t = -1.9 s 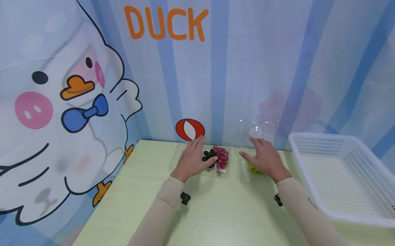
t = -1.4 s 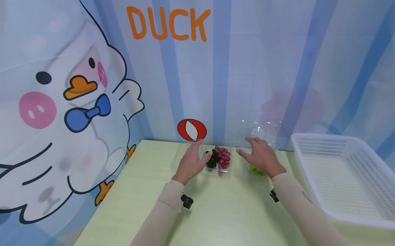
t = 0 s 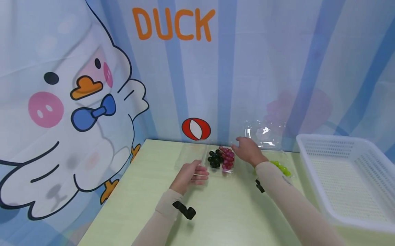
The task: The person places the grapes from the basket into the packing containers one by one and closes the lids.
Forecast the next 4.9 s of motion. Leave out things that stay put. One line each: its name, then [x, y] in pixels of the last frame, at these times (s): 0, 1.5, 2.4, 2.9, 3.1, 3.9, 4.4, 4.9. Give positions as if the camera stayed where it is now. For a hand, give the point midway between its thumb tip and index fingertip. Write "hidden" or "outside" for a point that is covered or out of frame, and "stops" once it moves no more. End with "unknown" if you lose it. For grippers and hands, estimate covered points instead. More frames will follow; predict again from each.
left hand: [203, 161] [189, 160] [191, 154] [194, 152] [194, 151] [197, 151] [201, 152] [203, 153]
right hand: [230, 141] [231, 146] [231, 150] [231, 149] [231, 149] [231, 147] [231, 145] [230, 144]

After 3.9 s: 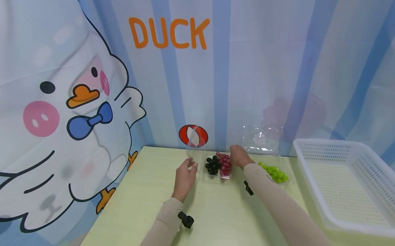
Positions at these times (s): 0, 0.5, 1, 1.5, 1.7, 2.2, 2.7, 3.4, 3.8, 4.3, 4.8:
left hand: [195, 157] [199, 158] [201, 159] [203, 160] [205, 161] [207, 163] [208, 165] stops
right hand: [229, 153] [229, 150] [228, 149] [228, 149] [228, 149] [227, 147] [230, 147] [229, 141] [228, 143] [228, 148] [224, 145]

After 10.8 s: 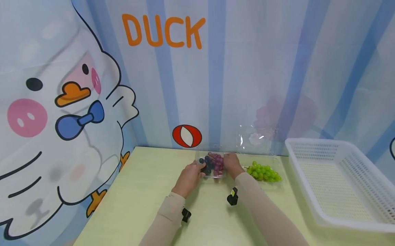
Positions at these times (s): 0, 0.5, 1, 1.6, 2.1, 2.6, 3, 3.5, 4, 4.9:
right hand: [222, 154] [223, 161] [224, 164] [222, 172] stops

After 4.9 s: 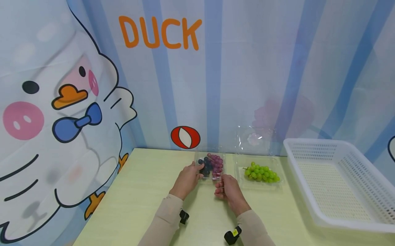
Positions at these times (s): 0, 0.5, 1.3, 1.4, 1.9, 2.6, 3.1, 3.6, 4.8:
left hand: [203, 166] [203, 167] [203, 167] [203, 167] [203, 166] [203, 163] [203, 157] [205, 155] [213, 144]
right hand: [218, 173] [218, 173] [219, 174] [219, 174] [218, 172] [218, 173] [222, 172] [224, 172] [247, 168]

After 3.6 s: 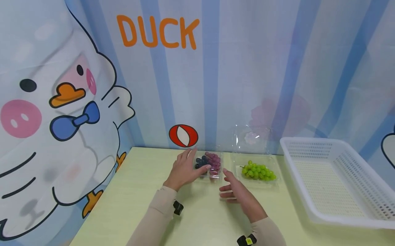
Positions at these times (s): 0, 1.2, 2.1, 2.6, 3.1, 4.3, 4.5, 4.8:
left hand: [202, 154] [210, 143] [218, 138] [221, 134] [224, 131] [232, 132] stops
right hand: [221, 170] [244, 167] [256, 170] [264, 170] [271, 174] stops

